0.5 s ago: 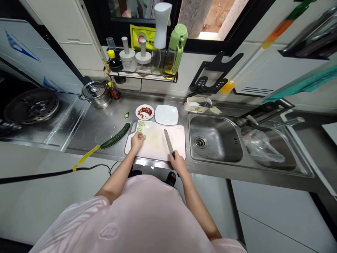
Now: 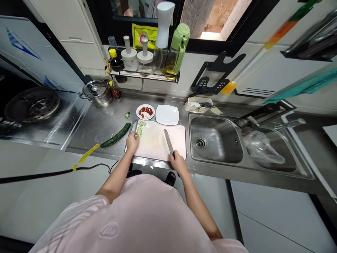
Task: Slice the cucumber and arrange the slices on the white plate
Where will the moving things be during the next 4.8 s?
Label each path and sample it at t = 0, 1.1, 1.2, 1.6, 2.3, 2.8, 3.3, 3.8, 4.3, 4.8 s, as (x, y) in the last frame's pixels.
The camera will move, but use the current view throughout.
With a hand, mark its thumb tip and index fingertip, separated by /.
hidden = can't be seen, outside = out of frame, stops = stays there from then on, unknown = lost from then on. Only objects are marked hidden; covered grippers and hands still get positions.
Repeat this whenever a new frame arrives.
kitchen knife with black handle: (170, 144) (169, 144) (169, 144) (170, 144) (170, 144) (166, 146) (161, 148) (161, 148) (159, 146) (159, 145)
round cucumber piece: (143, 124) (144, 123) (144, 123) (144, 122) (154, 131) (153, 135) stops
left hand: (137, 137)/(137, 134) (143, 125)/(145, 122) (143, 125)/(145, 122) (144, 124)/(145, 122) (153, 131)/(153, 130) (150, 133)/(151, 131) stops
right hand: (171, 154)/(172, 155) (171, 154)/(172, 155) (171, 155)/(172, 155) (171, 154)/(172, 155) (171, 154)/(172, 155) (168, 155)/(170, 156) (165, 158)/(166, 159) (165, 159)/(166, 160) (164, 156)/(164, 156) (164, 156)/(164, 155)

